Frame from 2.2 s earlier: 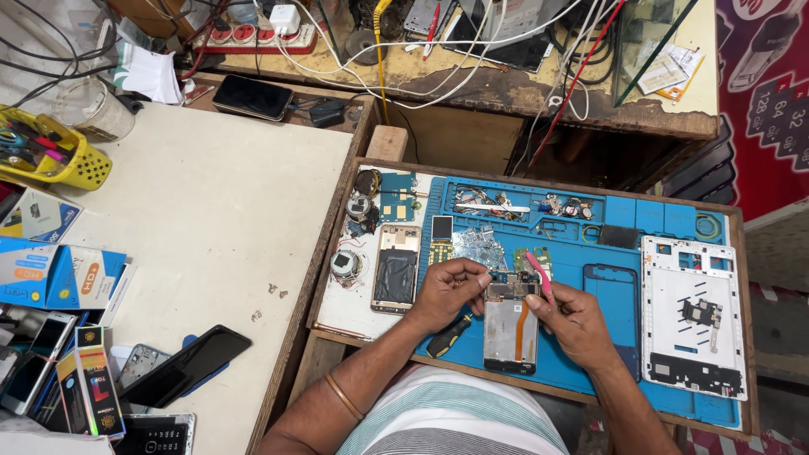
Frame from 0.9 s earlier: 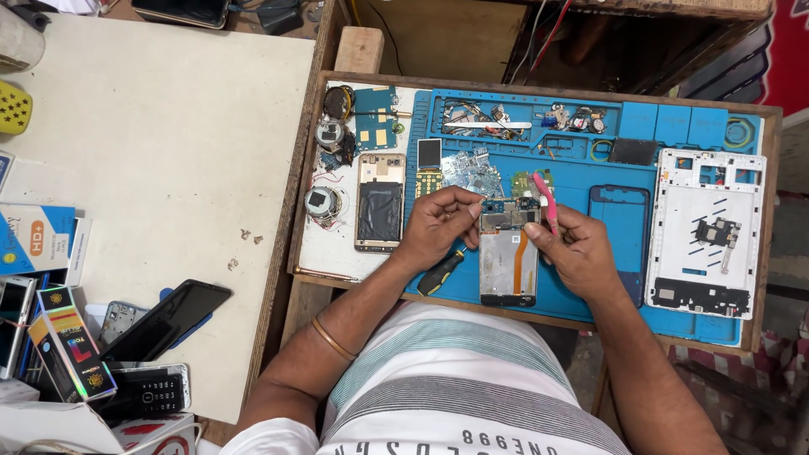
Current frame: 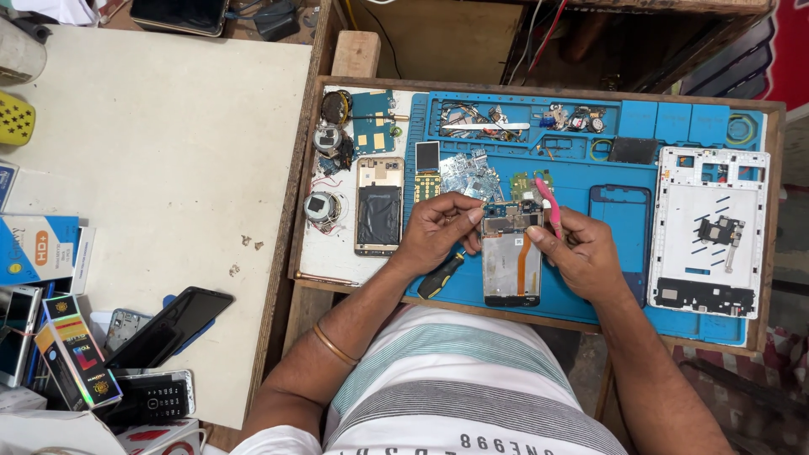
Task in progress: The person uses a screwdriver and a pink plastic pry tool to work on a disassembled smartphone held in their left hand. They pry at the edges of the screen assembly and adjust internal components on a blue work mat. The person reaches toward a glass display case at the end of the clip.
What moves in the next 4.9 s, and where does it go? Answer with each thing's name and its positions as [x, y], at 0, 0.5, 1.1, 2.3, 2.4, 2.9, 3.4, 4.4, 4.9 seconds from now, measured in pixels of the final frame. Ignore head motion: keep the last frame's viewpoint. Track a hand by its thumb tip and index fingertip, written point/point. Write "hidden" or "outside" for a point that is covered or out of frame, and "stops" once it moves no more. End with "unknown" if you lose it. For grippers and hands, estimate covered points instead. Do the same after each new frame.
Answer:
disassembled smartphone with orange ribbon cable: [512, 254] [513, 253] [511, 252] [508, 254] [508, 253] [509, 250] [510, 252] [507, 246] [484, 197]
pink plastic brush-like tool: [552, 205] [551, 202] [553, 203] [543, 207] [545, 202] [548, 198] [550, 198] [551, 193] [514, 190]
left hand: [475, 214]/[485, 211] [475, 214]/[485, 209] [477, 211]/[486, 208] [480, 210]/[481, 211] [480, 209]/[483, 208] [478, 208]/[487, 202] [479, 208]/[486, 204] [492, 223]/[493, 214] [449, 181]/[451, 171]
right hand: [534, 233]/[528, 227] [534, 231]/[528, 226] [534, 231]/[527, 225] [530, 234]/[525, 230] [532, 230]/[527, 230] [534, 227]/[528, 226] [534, 228]/[529, 228] [534, 223]/[531, 224] [538, 216]/[525, 202]

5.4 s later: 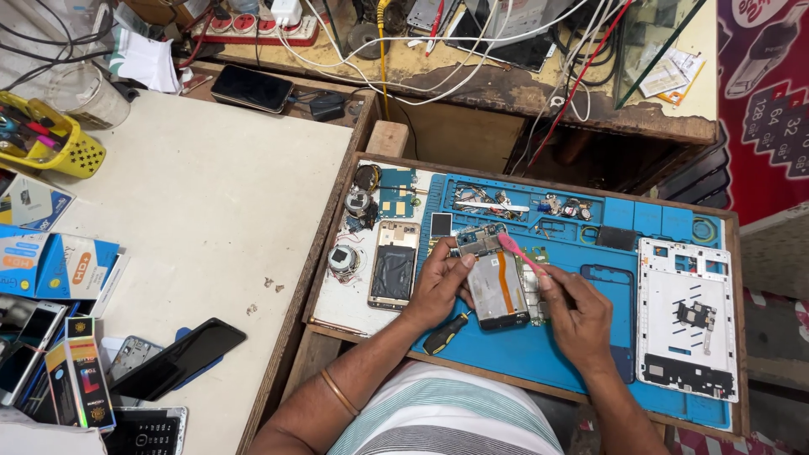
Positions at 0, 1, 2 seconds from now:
disassembled smartphone with orange ribbon cable: [492, 277] [484, 265] [541, 313]
pink plastic brush-like tool: [523, 257] [548, 249] [595, 264]
right hand: [544, 281]/[542, 264] [560, 283]/[555, 265] [555, 284]/[547, 283]

